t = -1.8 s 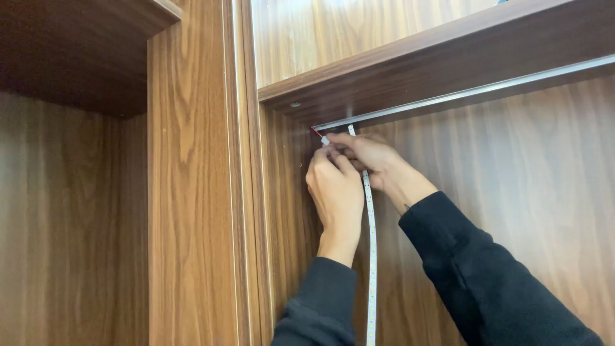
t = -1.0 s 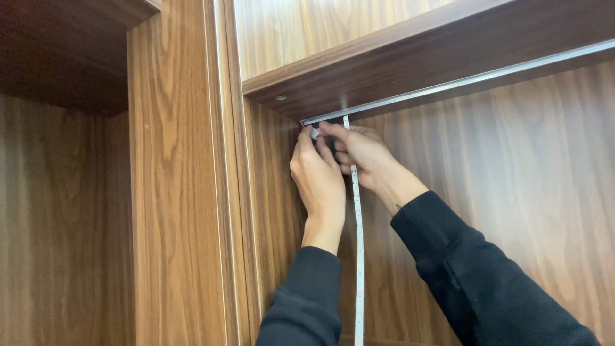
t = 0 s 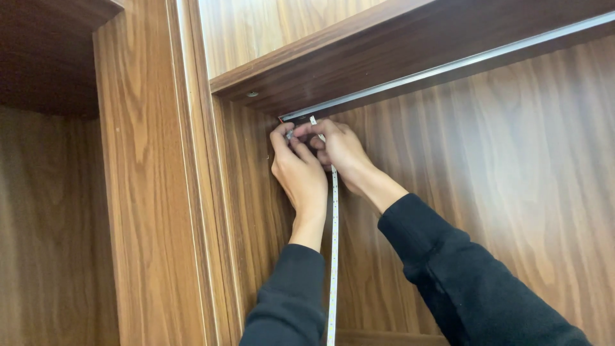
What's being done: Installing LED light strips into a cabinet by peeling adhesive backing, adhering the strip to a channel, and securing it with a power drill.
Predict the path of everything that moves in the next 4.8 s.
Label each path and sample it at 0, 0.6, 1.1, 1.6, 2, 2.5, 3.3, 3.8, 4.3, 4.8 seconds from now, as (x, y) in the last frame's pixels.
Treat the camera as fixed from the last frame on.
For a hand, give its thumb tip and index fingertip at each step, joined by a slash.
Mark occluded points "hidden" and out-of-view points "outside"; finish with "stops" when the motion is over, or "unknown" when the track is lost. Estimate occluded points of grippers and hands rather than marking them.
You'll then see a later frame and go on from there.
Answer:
white LED strip with red backing: (335, 231) (338, 232) (338, 234) (334, 246) (341, 235) (339, 232) (350, 230) (365, 234) (364, 232) (369, 231)
small white connector with red wire: (289, 136) (290, 134) (287, 130) (288, 135) (287, 133) (286, 130) (297, 125) stops
left hand: (292, 142)/(290, 127) (300, 136)/(290, 130) (292, 132)/(285, 126) (293, 138)/(285, 127) (291, 137)/(283, 126) (287, 128)/(297, 128) (286, 127)/(303, 114) (291, 126)/(307, 112) stops
right hand: (315, 127)/(298, 134) (314, 137)/(302, 139) (309, 132)/(308, 126) (290, 134)/(287, 140) (290, 133)/(292, 142) (294, 136)/(295, 132) (315, 129)/(306, 133) (315, 129)/(314, 127) (312, 130)/(308, 129) (327, 115)/(322, 127)

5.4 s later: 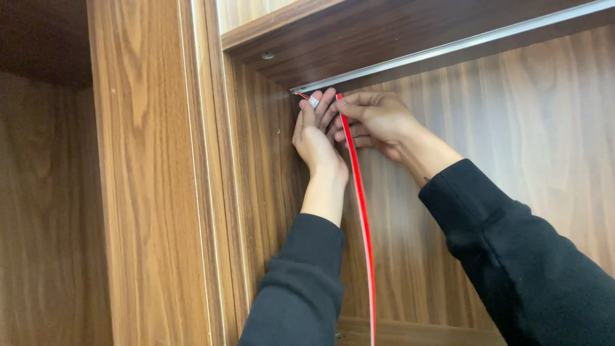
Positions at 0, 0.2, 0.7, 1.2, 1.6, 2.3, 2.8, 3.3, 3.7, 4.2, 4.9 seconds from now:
white LED strip with red backing: (366, 219) (379, 213) (372, 216) (368, 214) (370, 212) (368, 213) (371, 212) stops
right hand: (337, 101)/(334, 106) (338, 94)/(334, 104) (323, 106)/(319, 114) (318, 108)/(315, 118) (319, 109)/(314, 114) (324, 108)/(316, 115) (320, 109)/(314, 114) (321, 109)/(314, 113) (318, 111)/(312, 114) (321, 108)/(313, 112) (323, 107)/(318, 118)

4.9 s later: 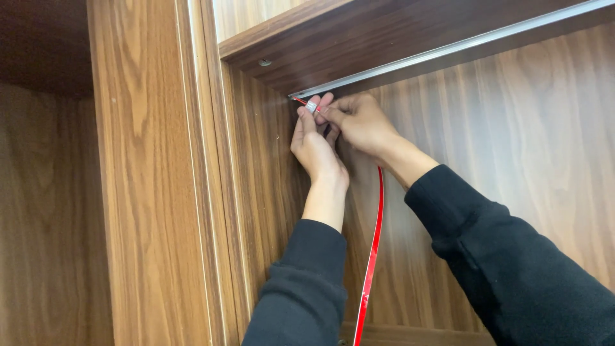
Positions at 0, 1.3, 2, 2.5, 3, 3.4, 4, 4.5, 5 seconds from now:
white LED strip with red backing: (380, 215) (377, 195) (373, 197) (373, 198) (373, 194) (372, 197) (374, 196) (367, 197) (368, 195)

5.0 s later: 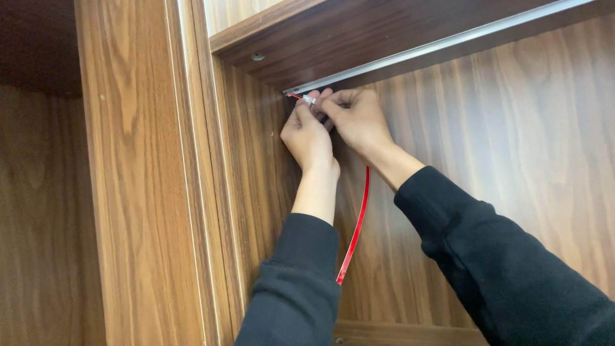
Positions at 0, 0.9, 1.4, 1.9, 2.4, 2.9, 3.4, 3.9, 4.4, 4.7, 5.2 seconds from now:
white LED strip with red backing: (366, 190) (351, 153) (359, 171) (350, 173) (357, 172) (358, 173) (362, 176) stops
right hand: (318, 102)/(315, 105) (325, 88)/(317, 91) (321, 105)/(317, 105) (312, 101)/(307, 102) (321, 100)/(318, 102) (319, 103)/(318, 104) (319, 101)/(316, 101) stops

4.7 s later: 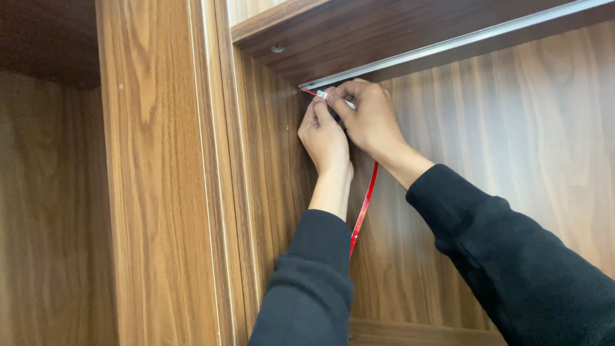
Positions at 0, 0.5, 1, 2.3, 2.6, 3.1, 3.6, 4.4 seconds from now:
left hand: (324, 94)/(332, 87) (325, 94)/(333, 87) (314, 89)/(334, 87) (315, 83)/(330, 86) (324, 95)/(330, 90) (325, 99)/(329, 92) (322, 98)/(326, 89) (320, 99)/(325, 90)

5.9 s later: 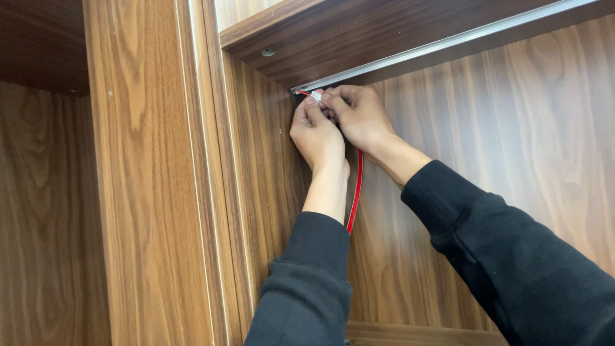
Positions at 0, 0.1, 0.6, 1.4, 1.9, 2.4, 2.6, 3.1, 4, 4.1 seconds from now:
white LED strip with red backing: (360, 163) (361, 162) (364, 174) (356, 165) (364, 167) (370, 178) (367, 174) (356, 167) (372, 179) (372, 178)
right hand: (324, 94)/(318, 103) (324, 94)/(318, 102) (319, 100)/(319, 101) (320, 95)/(318, 99) (322, 97)/(320, 100) (326, 105)/(324, 106) (324, 106)/(321, 106) (321, 103)/(318, 101) (337, 94)/(335, 96) (335, 95)/(333, 96)

